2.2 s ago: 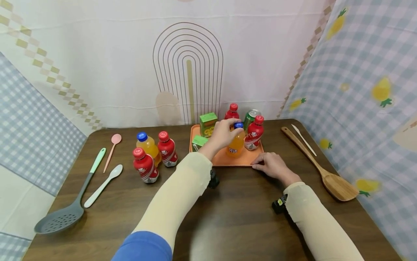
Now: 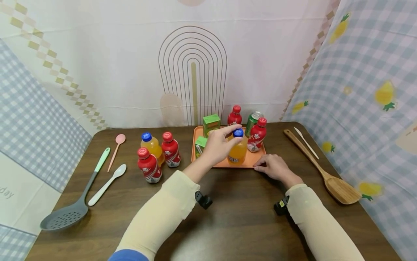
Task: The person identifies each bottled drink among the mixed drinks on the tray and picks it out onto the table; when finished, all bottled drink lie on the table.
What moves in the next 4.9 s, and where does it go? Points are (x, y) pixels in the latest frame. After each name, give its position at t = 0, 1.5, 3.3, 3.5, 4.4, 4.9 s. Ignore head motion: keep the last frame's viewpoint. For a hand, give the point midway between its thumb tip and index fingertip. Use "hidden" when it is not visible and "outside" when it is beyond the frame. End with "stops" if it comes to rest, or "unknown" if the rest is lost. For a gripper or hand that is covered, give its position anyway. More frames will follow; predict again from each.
orange soda bottle with blue cap: (238, 149) (182, 166) (169, 166) stops
left hand: (244, 132) (184, 149) (170, 149) (170, 148) (168, 145) (190, 139)

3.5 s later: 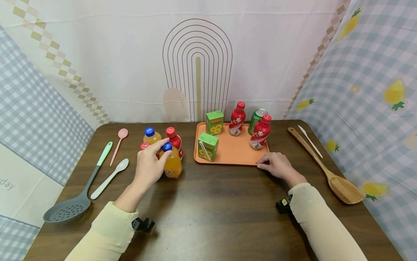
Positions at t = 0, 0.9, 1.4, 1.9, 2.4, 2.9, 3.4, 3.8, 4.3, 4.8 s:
red drink bottle with red cap: (261, 133) (261, 133) (261, 133) (261, 133) (261, 133) (261, 133) (262, 134) (260, 135) (255, 138) (252, 142)
left hand: (172, 144) (171, 141) (194, 135) (243, 128) (263, 124) (275, 120) (272, 119) (270, 120) (266, 123) (262, 126)

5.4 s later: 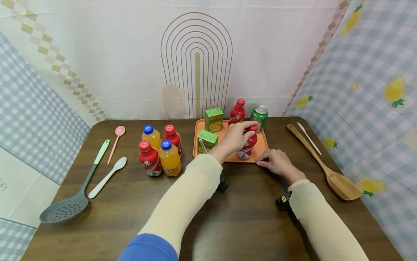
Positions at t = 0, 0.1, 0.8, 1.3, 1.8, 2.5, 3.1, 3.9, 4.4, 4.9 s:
red drink bottle with red cap: (248, 144) (248, 144) (247, 145) (248, 144) (241, 149) (195, 175) (161, 183) (151, 179) stops
left hand: (258, 127) (257, 127) (256, 130) (257, 129) (248, 133) (197, 160) (158, 170) (147, 166) stops

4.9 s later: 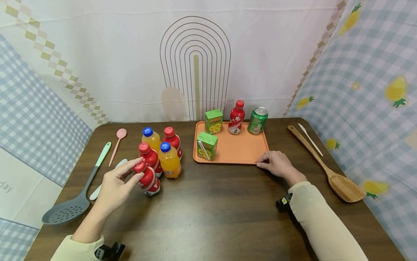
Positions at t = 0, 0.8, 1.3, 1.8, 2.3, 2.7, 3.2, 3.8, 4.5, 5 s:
left hand: (145, 167) (145, 161) (170, 157) (214, 148) (243, 125) (246, 110) (246, 105) (245, 106) (249, 110) (245, 110)

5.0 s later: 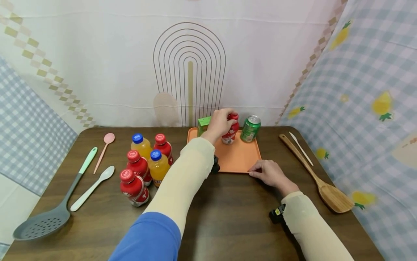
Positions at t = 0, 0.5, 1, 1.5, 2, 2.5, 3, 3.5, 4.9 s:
red drink bottle with red cap: (231, 129) (232, 138) (233, 149) (233, 153) (232, 154) (233, 154) (233, 154) (229, 154) (188, 188)
left hand: (238, 117) (239, 124) (239, 133) (239, 136) (239, 138) (239, 137) (240, 137) (235, 136) (192, 169)

